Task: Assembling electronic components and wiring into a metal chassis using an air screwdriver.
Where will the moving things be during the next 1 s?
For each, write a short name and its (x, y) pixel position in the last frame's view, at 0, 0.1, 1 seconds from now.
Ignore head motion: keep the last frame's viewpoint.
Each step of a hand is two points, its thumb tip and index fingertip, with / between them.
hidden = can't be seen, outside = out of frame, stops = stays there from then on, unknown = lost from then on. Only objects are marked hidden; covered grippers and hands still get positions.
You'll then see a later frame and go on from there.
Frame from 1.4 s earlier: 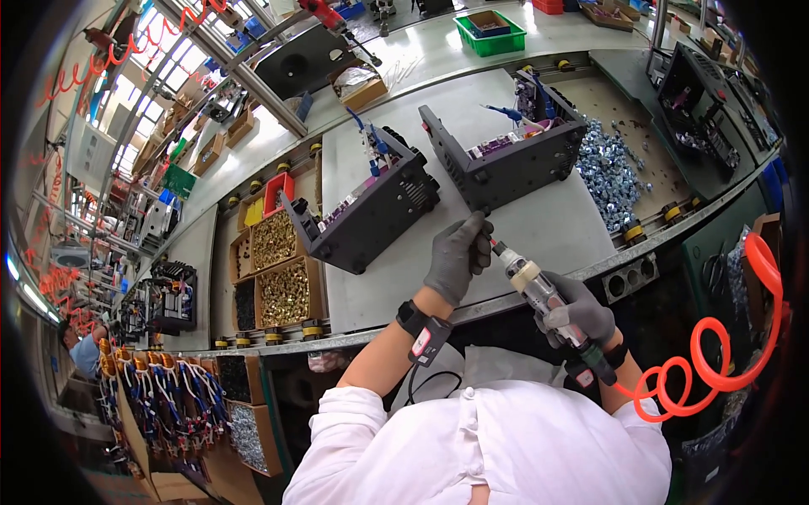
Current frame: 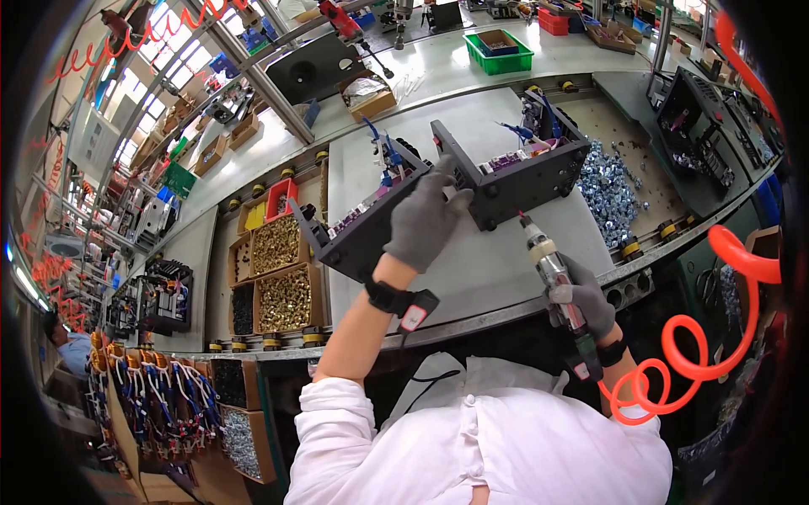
air screwdriver with orange hose: (556, 280) (573, 277) hidden
black metal chassis with wiring: (518, 168) (518, 168) (473, 183)
black metal chassis with wiring: (367, 221) (376, 218) (337, 246)
left hand: (451, 189)/(443, 160) (396, 183)/(378, 153) (283, 280)/(293, 288)
right hand: (559, 293)/(544, 265) (573, 295)/(565, 264) (477, 212)/(469, 189)

